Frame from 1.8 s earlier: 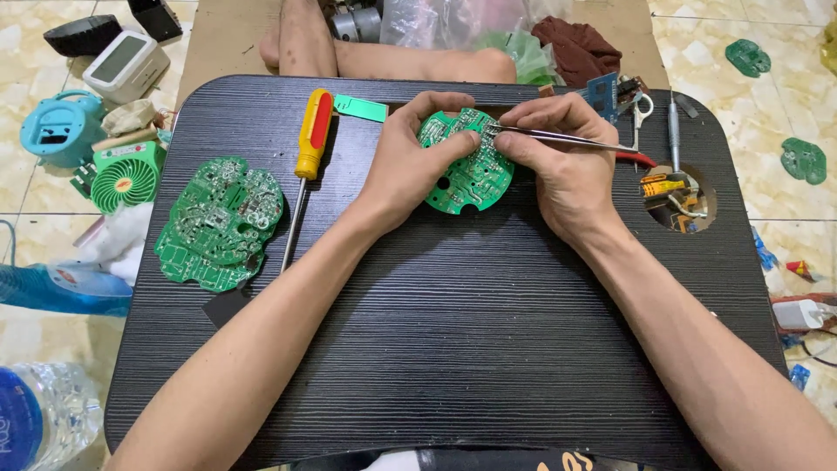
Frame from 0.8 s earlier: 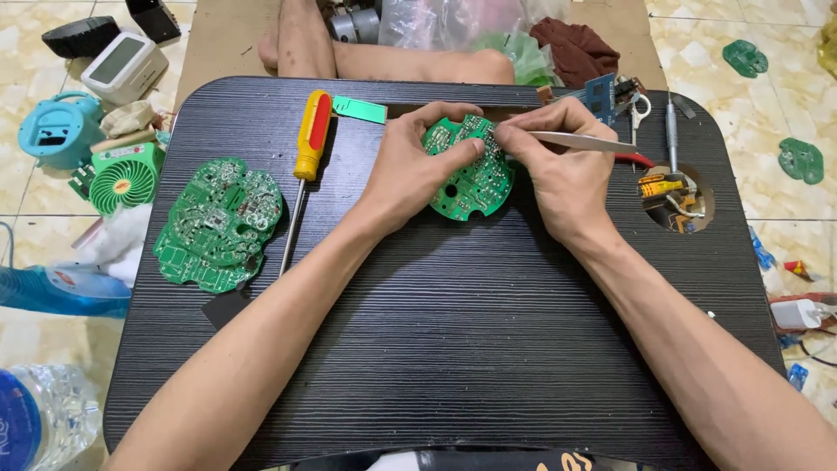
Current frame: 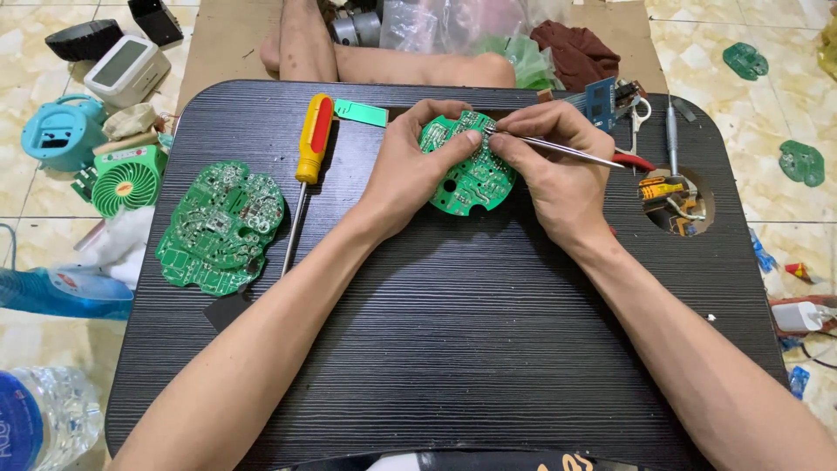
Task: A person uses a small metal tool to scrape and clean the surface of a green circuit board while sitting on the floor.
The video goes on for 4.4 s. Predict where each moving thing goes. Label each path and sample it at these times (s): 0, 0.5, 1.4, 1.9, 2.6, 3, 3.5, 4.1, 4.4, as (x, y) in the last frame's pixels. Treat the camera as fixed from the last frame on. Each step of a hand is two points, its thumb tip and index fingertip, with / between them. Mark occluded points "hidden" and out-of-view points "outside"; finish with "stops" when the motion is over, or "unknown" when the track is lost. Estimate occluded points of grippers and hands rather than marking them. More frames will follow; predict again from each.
round green circuit board: (468, 162) (465, 157) (463, 164) (464, 164) (464, 165) (465, 165) (462, 161) (456, 149) (463, 137)
metal tweezers: (557, 148) (567, 142) (563, 142) (563, 140) (563, 137) (564, 137) (567, 133) (546, 136) (547, 139)
left hand: (480, 144)/(470, 117) (471, 131)/(462, 113) (477, 132)/(453, 137) (492, 137)/(459, 131) (475, 130)/(458, 136) (470, 122)/(463, 129) (471, 126)/(464, 112) (473, 145)/(476, 98) (479, 149)/(488, 97)
right hand: (484, 138)/(506, 133) (495, 128)/(514, 127) (492, 131)/(512, 118) (494, 132)/(513, 122) (497, 128)/(514, 121) (495, 127)/(510, 118) (521, 106)/(521, 105) (496, 122)/(496, 118) (502, 118)/(497, 122)

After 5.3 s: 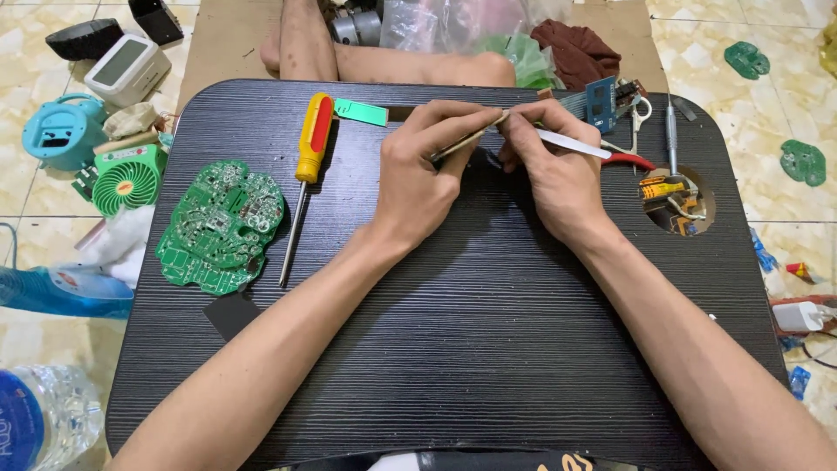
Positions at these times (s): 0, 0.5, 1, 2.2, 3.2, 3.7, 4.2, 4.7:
round green circuit board: (468, 139) (475, 141) (474, 132) (470, 132) (458, 149) (457, 146) (456, 148) (449, 132)
metal tweezers: (551, 137) (556, 141) (561, 138) (562, 139) (563, 131) (557, 130) (569, 129) (556, 132)
left hand: (470, 133)/(501, 108) (472, 134)/(497, 145) (467, 156)/(494, 144) (470, 153)/(494, 153) (458, 127)/(464, 96) (464, 131)/(459, 93) (463, 131)/(459, 95) (435, 102)/(440, 80)
right hand: (508, 117)/(499, 121) (506, 123)/(496, 119) (517, 123)/(505, 112) (516, 124)/(505, 110) (524, 125)/(530, 115) (517, 119)/(514, 109) (527, 113)/(532, 102) (525, 109)/(510, 101)

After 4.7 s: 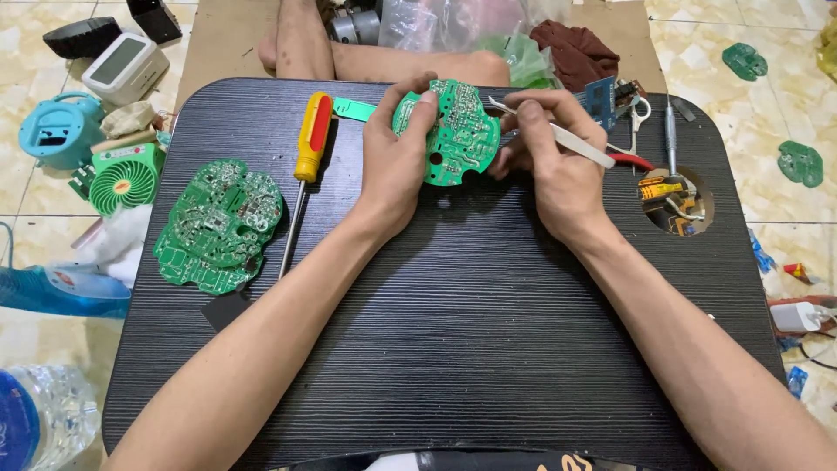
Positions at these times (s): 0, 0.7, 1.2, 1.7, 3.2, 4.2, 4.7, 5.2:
round green circuit board: (447, 132) (460, 131) (459, 130) (443, 114) (446, 91) stops
metal tweezers: (555, 132) (561, 134) (554, 135) (543, 129) (512, 154) (506, 156) (496, 153) (492, 151)
left hand: (433, 102)/(439, 80) (476, 138)/(471, 113) (459, 108)/(457, 107) (447, 96)/(444, 101) (457, 100)/(452, 106) (441, 92)/(449, 124) (439, 90)/(444, 122) (440, 91)/(442, 120)
right hand: (523, 109)/(508, 102) (511, 126)/(516, 112) (501, 117)/(508, 107) (490, 141)/(512, 78) (498, 139)/(496, 135) (485, 144)/(494, 151) (478, 149)/(490, 156) (474, 154)/(485, 163)

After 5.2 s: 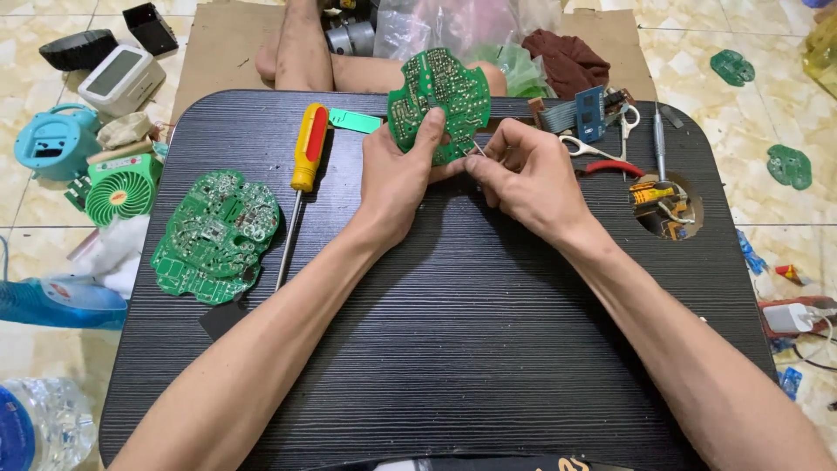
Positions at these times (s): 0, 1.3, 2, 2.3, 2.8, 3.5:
round green circuit board: (439, 106) (437, 103) (427, 100) (424, 98) (436, 99) (437, 103)
metal tweezers: (487, 161) (488, 151) (478, 140) (477, 137) (496, 165) (498, 164)
left hand: (435, 103)/(437, 130) (433, 100)/(436, 122) (426, 97)/(433, 121) (422, 91)/(434, 116) (434, 96)/(442, 119) (434, 104)/(443, 126)
right hand: (469, 164)/(480, 172) (477, 152)/(482, 162) (469, 141)/(472, 159) (468, 136)/(474, 153) (474, 142)/(485, 154) (472, 143)/(487, 159)

